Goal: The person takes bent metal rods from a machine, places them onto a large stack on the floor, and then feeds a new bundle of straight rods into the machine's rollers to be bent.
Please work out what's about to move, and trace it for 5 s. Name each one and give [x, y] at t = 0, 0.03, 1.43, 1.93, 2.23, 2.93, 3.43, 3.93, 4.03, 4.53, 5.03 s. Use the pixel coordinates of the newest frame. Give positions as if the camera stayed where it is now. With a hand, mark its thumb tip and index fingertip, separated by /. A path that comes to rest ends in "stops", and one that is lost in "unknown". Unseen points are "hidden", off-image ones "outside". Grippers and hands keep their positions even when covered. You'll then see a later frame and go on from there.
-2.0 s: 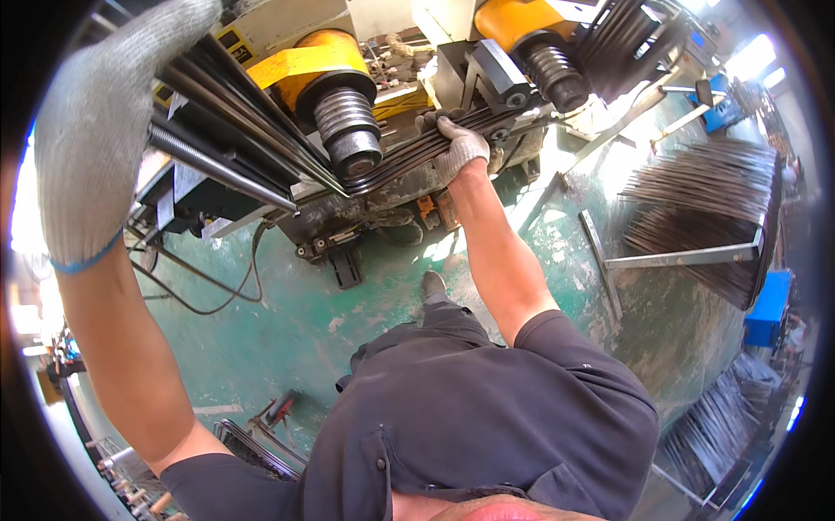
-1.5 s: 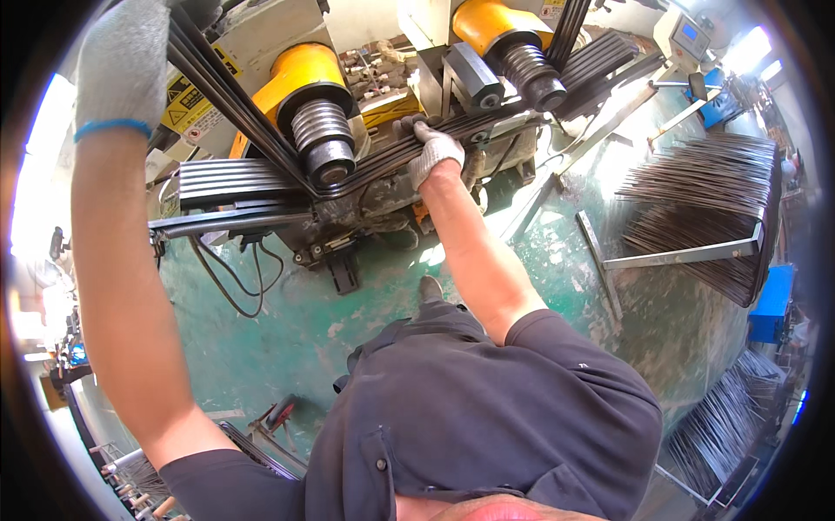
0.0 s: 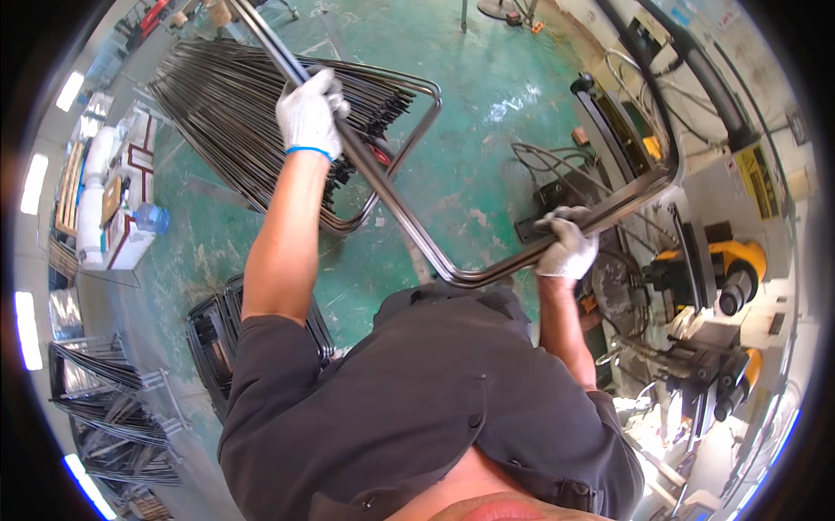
bundle of U-shaped metal rods: [548, 244] [534, 234] [388, 164] [400, 178] [408, 179] [406, 235] [344, 317] [295, 353] [287, 350] [273, 332] [294, 325]
bundle of U-shaped metal rods: [398, 159] [398, 159] [387, 163] [397, 176] [406, 178] [404, 232] [340, 313] [297, 350] [291, 348] [277, 330] [297, 324]
left hand: [331, 73]/[325, 73] [314, 79]/[308, 79] [301, 215]/[295, 215] [322, 222]/[312, 234] [329, 227]/[333, 229] [308, 265]/[303, 260] [283, 367]/[269, 357] [290, 414]/[284, 413] [288, 411]/[284, 410] [285, 388]/[285, 389] [311, 369]/[314, 372]
right hand: [560, 225]/[573, 214] [544, 214]/[557, 203] [412, 110]/[411, 114] [419, 100]/[423, 94] [430, 99]/[433, 101] [437, 128]/[428, 123] [371, 188]/[355, 171] [270, 270]/[266, 264] [264, 275]/[262, 270] [250, 281]/[251, 278] [270, 282]/[270, 279]

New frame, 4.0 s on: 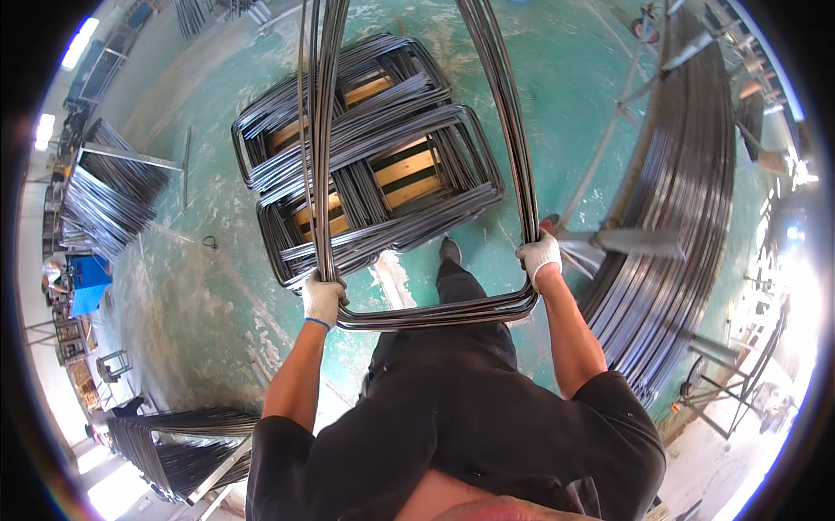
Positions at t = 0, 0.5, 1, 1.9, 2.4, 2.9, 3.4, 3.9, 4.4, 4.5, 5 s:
bundle of U-shaped metal rods: [437, 315] [438, 235] [433, 222] [460, 216] [460, 216] [460, 216] [460, 216] hidden hidden hidden hidden
bundle of U-shaped metal rods: [437, 310] [438, 234] [433, 222] [453, 218] [453, 218] [453, 218] hidden hidden hidden hidden hidden
bundle of dark metal rods: hidden hidden hidden hidden hidden [668, 270] [695, 284] [604, 372] [519, 491] [512, 504] outside
left hand: [341, 288]/[339, 277] [358, 236]/[355, 231] [376, 236]/[372, 235] [412, 250]/[414, 244] [412, 263]/[414, 259] [550, 281]/[554, 268] [617, 294]/[618, 289] [658, 309]/[654, 318] [661, 407]/[656, 411] [653, 440]/[650, 442] outside
right hand: [520, 248]/[524, 241] [492, 178]/[494, 172] [479, 177]/[481, 173] [594, 320]/[619, 316] [637, 306]/[644, 317] [649, 313]/[644, 311] [669, 324]/[653, 338] [475, 490]/[471, 499] outside outside outside

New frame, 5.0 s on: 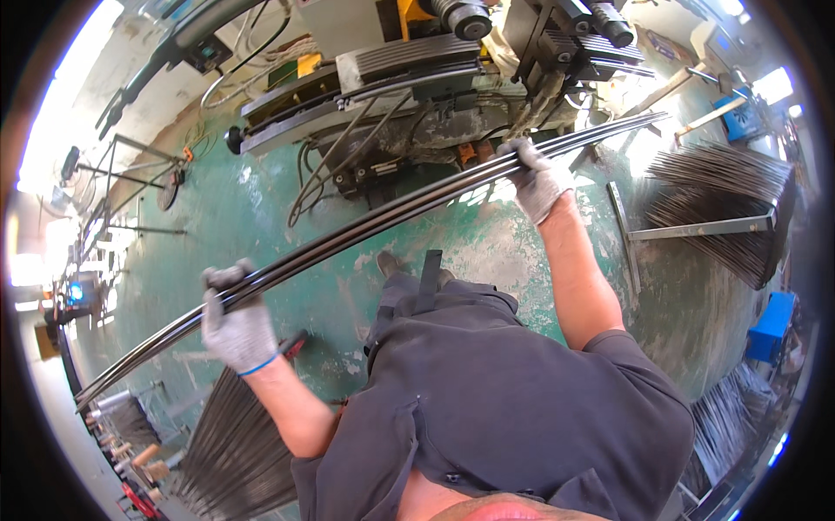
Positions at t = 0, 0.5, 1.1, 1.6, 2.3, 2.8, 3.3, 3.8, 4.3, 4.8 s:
bundle of dark metal rods: [398, 212] [419, 106] [438, 80] [448, 80] [478, 70] [492, 68] [503, 67] [451, 91] [450, 87] [478, 65]
left hand: [210, 297]/[211, 274] [227, 160]/[236, 152] [238, 120]/[249, 114] [260, 112]/[270, 103] [235, 117]/[250, 105] [246, 116]/[259, 105] [278, 96]/[288, 93] [297, 95]/[312, 89] [274, 118]/[288, 112] [205, 194]/[218, 186]
right hand: [525, 145]/[520, 142] [511, 65]/[506, 66] [534, 40]/[530, 50] [530, 35]/[530, 36] [510, 35]/[509, 42] [519, 35]/[520, 53] [542, 35]/[542, 55] [534, 41]/[529, 53] [517, 40]/[515, 46] [574, 75]/[565, 89]

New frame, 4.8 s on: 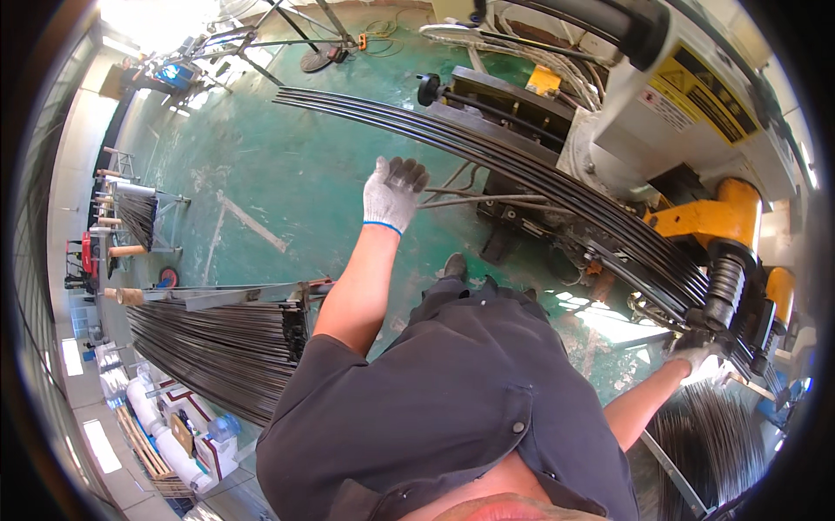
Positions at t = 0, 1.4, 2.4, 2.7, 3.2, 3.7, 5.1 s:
bundle of dark metal rods: [659, 254] [659, 254] [659, 254] [659, 254] [659, 254] [659, 254] [704, 273]
left hand: [377, 158]/[398, 163] [359, 168]/[379, 174] [533, 279]/[538, 289] [534, 270]/[541, 280] [507, 282]/[513, 284] [525, 250]/[534, 258] [697, 5]/outside
right hand: [716, 338]/[702, 333] [595, 393]/[587, 398] [625, 376]/[621, 376] [660, 337]/[659, 333] [616, 372]/[614, 372] [686, 327]/[683, 316] [726, 285]/[729, 275]

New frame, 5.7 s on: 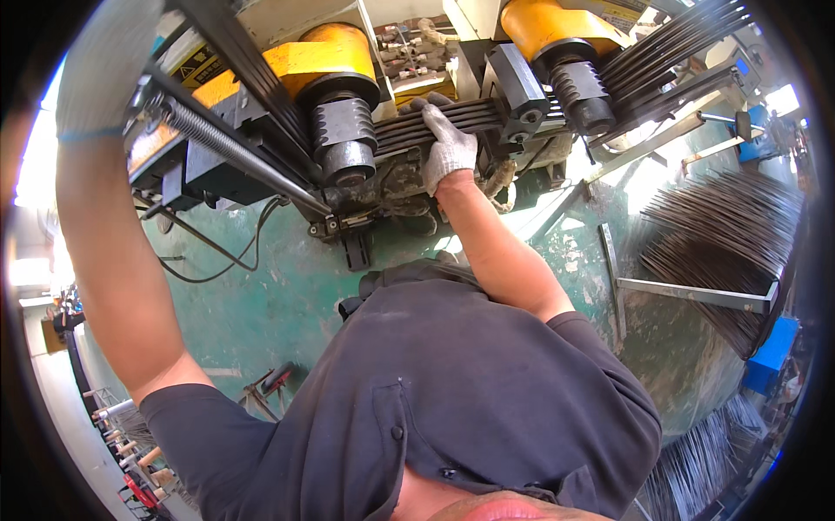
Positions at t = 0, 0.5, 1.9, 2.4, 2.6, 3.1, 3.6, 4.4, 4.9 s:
bundle of dark metal rods: [431, 126] [435, 125] [430, 133] [426, 135] [424, 136] [430, 141] [452, 180] [257, 396] [261, 406]
right hand: [431, 109]/[435, 96] [439, 109]/[440, 96] [464, 107]/[455, 101] [464, 114]/[455, 108] [466, 114]/[456, 108] [464, 118]/[457, 110] [488, 161]/[473, 153] [240, 368]/[235, 364] [257, 404]/[256, 401]

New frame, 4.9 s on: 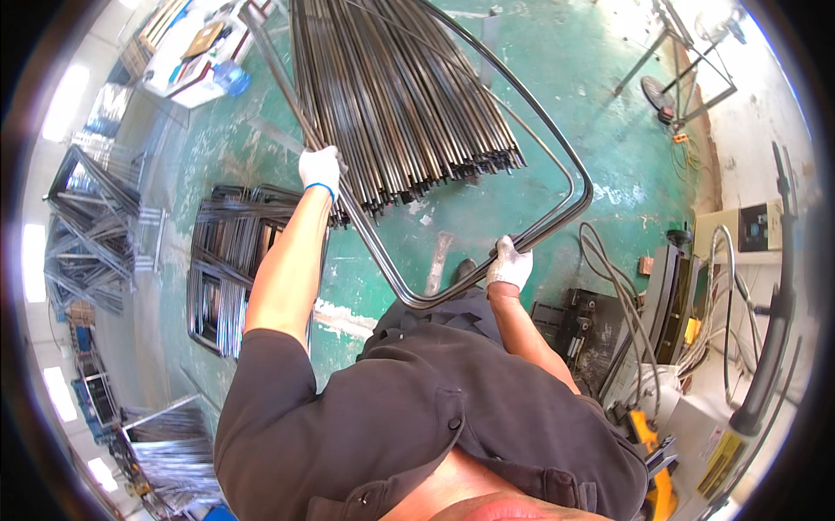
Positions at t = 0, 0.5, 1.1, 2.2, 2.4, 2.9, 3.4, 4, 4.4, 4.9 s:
bundle of dark metal rods: [502, 258] [464, 246] [461, 241] [464, 231] [464, 231] [464, 231] hidden hidden hidden hidden
bundle of straight metal rods: hidden hidden [410, 96] [377, 113] [407, 146] [449, 285] [544, 416] [604, 469] [618, 469] [616, 473]
left hand: [334, 148]/[329, 148] [342, 144]/[337, 144] [344, 146]/[335, 145] [373, 129]/[383, 137] [390, 107]/[401, 118] [441, 190]/[441, 196] [606, 323]/[614, 328] [711, 332]/[710, 337] [684, 360]/[680, 367] [699, 328]/[697, 339]
right hand: [503, 239]/[507, 240] [452, 232]/[458, 242] [439, 147]/[451, 145] [401, 196]/[425, 219] [457, 368]/[477, 373] [492, 433]/[495, 439] [515, 495]/[523, 487] outside [589, 519]/[588, 515] outside

